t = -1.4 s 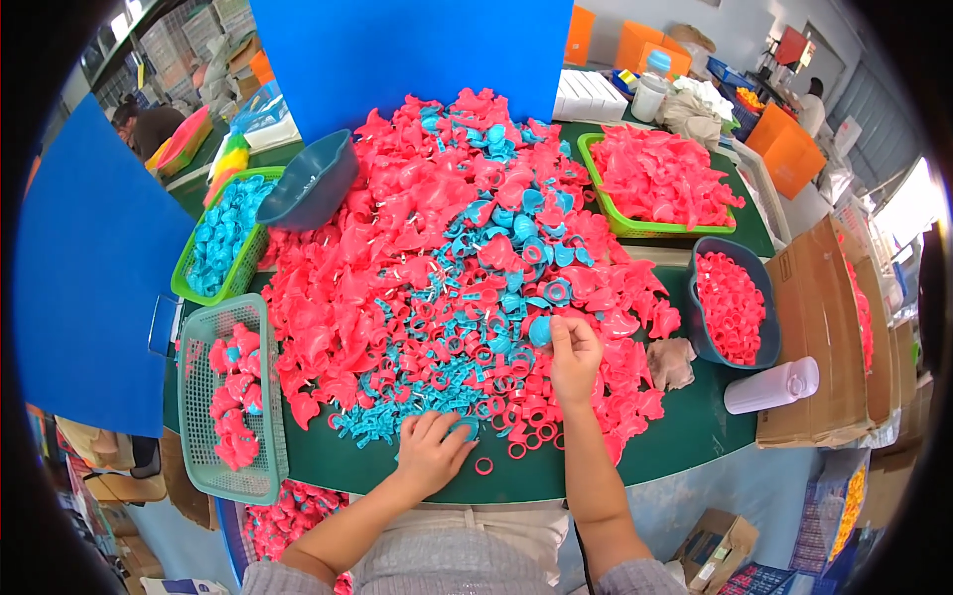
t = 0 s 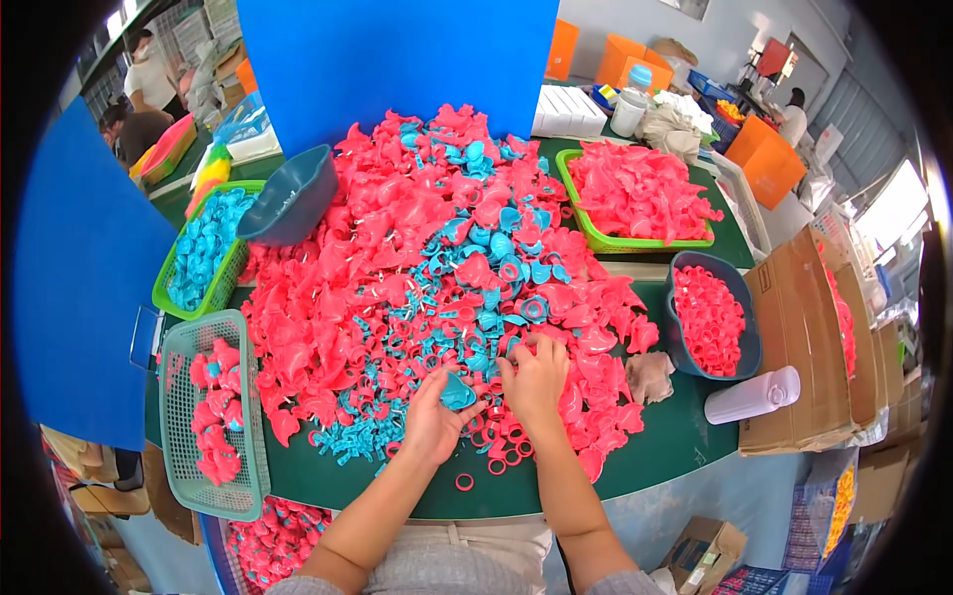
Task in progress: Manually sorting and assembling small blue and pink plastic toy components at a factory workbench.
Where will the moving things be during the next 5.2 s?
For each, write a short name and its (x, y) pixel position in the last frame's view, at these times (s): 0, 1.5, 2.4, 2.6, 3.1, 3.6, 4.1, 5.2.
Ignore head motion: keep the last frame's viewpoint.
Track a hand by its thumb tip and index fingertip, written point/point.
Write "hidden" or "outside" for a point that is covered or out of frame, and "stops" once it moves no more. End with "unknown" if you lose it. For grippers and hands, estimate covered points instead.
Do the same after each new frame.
stack of blue plastic shells: (457, 394) (430, 315) (445, 326) (450, 327) (433, 320) (428, 315) (393, 308) (409, 310)
left hand: (439, 371)/(456, 366) (417, 291)/(429, 289) (432, 297)/(448, 300) (434, 300)/(452, 304) (420, 298)/(430, 291) (413, 290)/(426, 289) (382, 281)/(387, 279) (392, 285)/(407, 284)
right hand: (503, 361)/(514, 358) (510, 302)/(518, 296) (500, 316)/(505, 314) (503, 297)/(507, 301) (497, 302)/(509, 304) (460, 312)/(460, 318) (469, 286)/(485, 277) (443, 289)/(444, 268)

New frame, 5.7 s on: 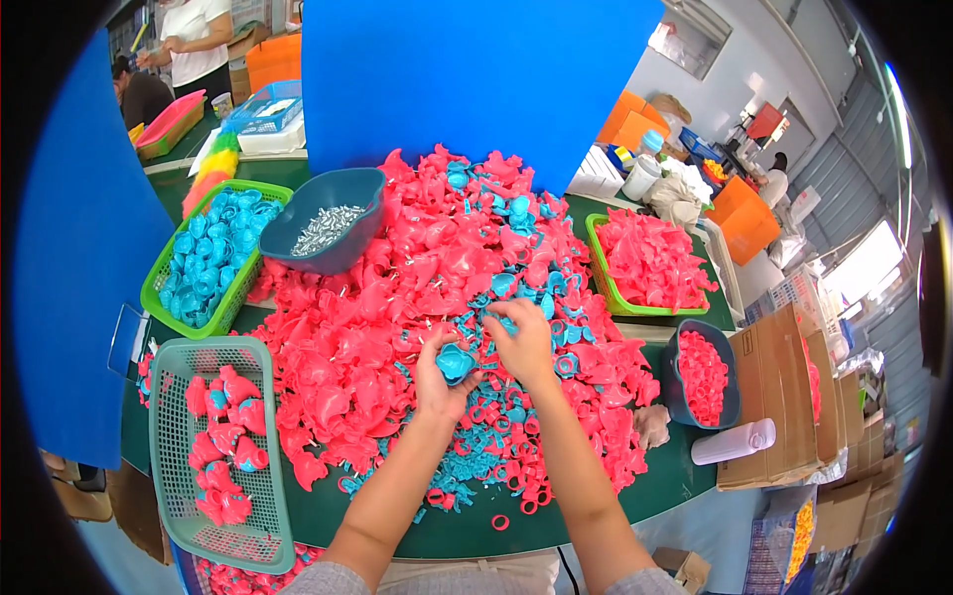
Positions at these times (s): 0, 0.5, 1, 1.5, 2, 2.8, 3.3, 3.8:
left hand: (435, 332)/(454, 335) (433, 332)/(446, 333) (448, 336)/(461, 339) (454, 341)/(453, 328) (452, 347)/(447, 326) (450, 343)/(448, 327) (412, 331)/(440, 330) (165, 271)/(183, 255)
right hand: (485, 327)/(485, 318) (497, 312)/(502, 319) (507, 327)/(506, 318) (510, 323)/(517, 302) (525, 327)/(520, 314) (487, 358)/(502, 342) (524, 367)/(530, 352) (575, 381)/(573, 377)

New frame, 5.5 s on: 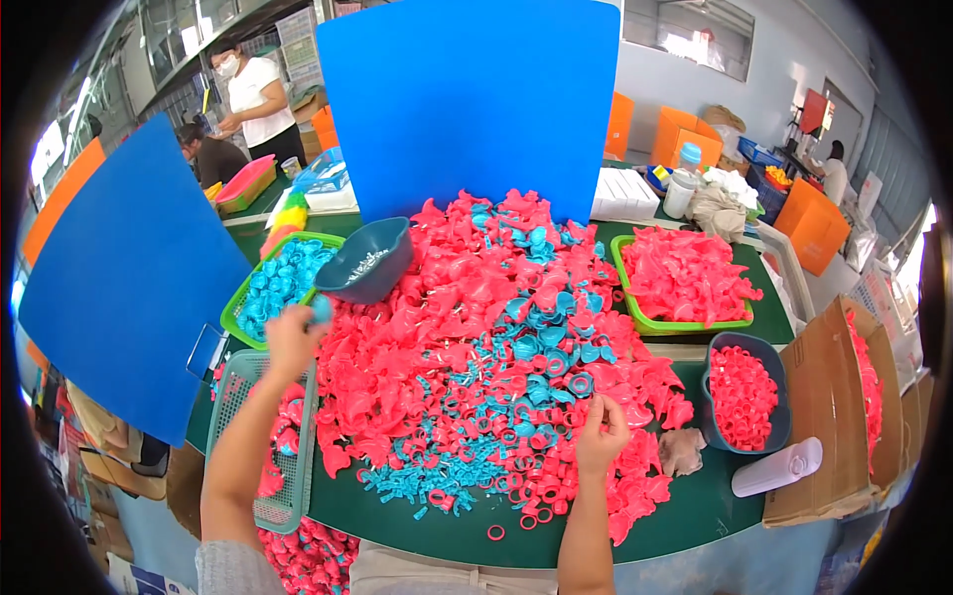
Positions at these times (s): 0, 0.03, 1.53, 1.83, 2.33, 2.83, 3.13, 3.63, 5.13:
blue plastic shell: (322, 309) (294, 303) hidden hidden hidden hidden hidden hidden hidden
blue plastic shell: hidden hidden (520, 346) (481, 339) hidden hidden hidden hidden hidden
left hand: (337, 341)/(326, 325) (305, 329)/(292, 315) (510, 334)/(516, 320) (470, 349)/(478, 333) (273, 306)/(272, 293) (511, 344)/(500, 334) (525, 349)/(512, 330) (527, 339)/(527, 327) (515, 397)/(538, 372)
right hand: (593, 399)/(592, 396) (591, 398)/(590, 394) (586, 398)/(586, 396) (583, 397)/(582, 395) (583, 398)/(582, 396) (577, 398)/(577, 395) (585, 399)/(584, 396) (586, 399)/(586, 397) (535, 407)/(549, 391)

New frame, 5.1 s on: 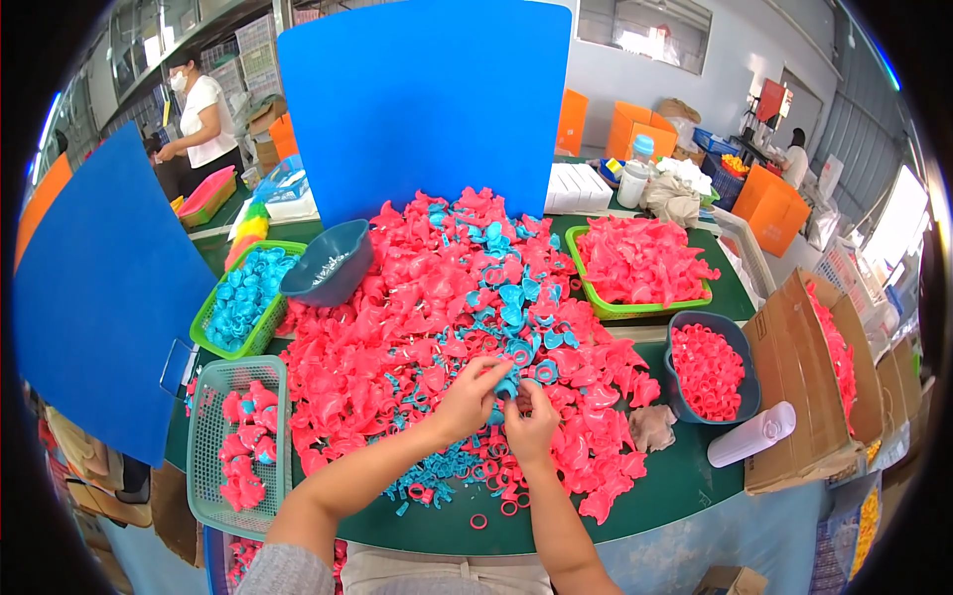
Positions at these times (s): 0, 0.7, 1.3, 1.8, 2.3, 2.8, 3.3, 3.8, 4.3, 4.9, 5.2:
small bunch of blue plastic shells: (506, 387) (497, 398) (478, 399) (485, 404) (425, 363) hidden hidden hidden hidden hidden hidden
left hand: (488, 388)/(508, 362) (490, 402)/(499, 370) (474, 401)/(484, 372) (480, 407)/(489, 377) (422, 373)/(413, 348) (224, 325)/(212, 318) (297, 332)/(290, 302) (334, 430)/(336, 393) (340, 439)/(339, 403) (426, 514)/(404, 486) (433, 519)/(410, 490)
right hand: (508, 396)/(521, 380) (512, 403)/(514, 395) (493, 407)/(495, 398) (492, 408)/(497, 398) (513, 397)/(523, 385) (511, 397)/(518, 386) (523, 393)/(528, 383) (529, 390)/(533, 382) (529, 393)/(533, 385) (536, 390)/(541, 381) (541, 388)/(546, 380)

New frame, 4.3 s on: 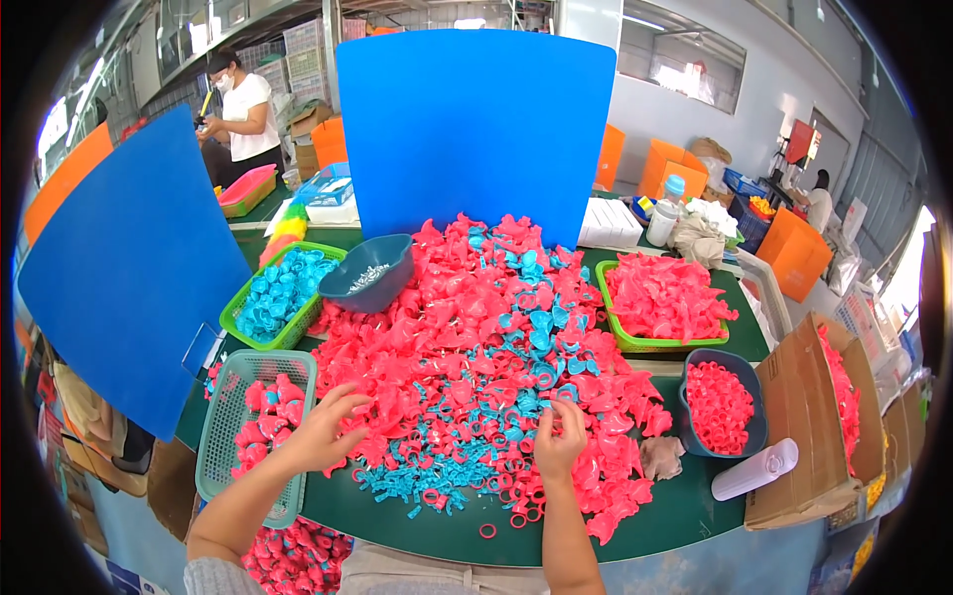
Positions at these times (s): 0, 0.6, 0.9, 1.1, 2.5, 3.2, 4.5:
left hand: (366, 436)/(370, 402) (436, 518)/(420, 488) (442, 524)/(424, 493) (442, 525)/(425, 495) (439, 526)/(424, 499) (487, 357)/(499, 356) (482, 354)/(487, 355)
right hand: (550, 412)/(554, 405) (557, 410)/(562, 402) (562, 408)/(567, 401) (569, 407)/(576, 399) (581, 393)/(591, 362) (561, 326)/(581, 310) (560, 333)/(555, 333)

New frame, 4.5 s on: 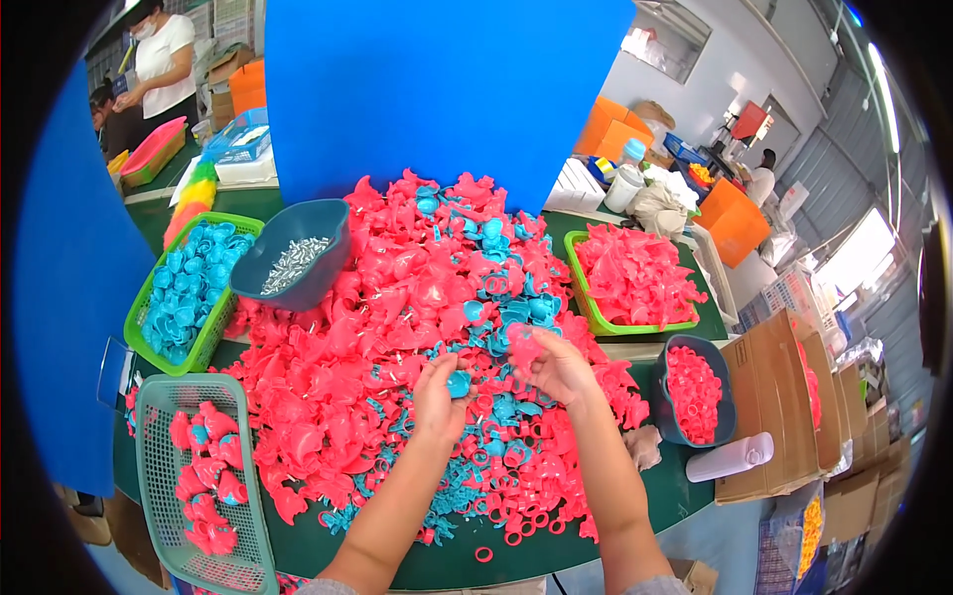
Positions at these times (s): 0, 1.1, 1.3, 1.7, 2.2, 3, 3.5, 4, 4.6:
stack of blue plastic shells: (457, 384) (436, 374) (452, 381) (457, 384) (463, 381) (430, 370) (434, 376) (447, 374) (452, 374)
left hand: (450, 356)/(455, 356) (418, 349)/(427, 347) (439, 353)/(449, 353) (433, 351)/(461, 353) (435, 348)/(461, 350) (395, 340)/(428, 341) (399, 344)/(441, 344) (410, 338)/(447, 345) (445, 345)/(459, 351)
right hand: (543, 328)/(531, 324) (543, 337)/(542, 330) (548, 343)/(548, 336) (515, 325)/(526, 302) (504, 349)/(505, 325) (487, 319)/(488, 313) (451, 391)/(455, 379) (527, 305)/(544, 287) (536, 327)/(544, 301)

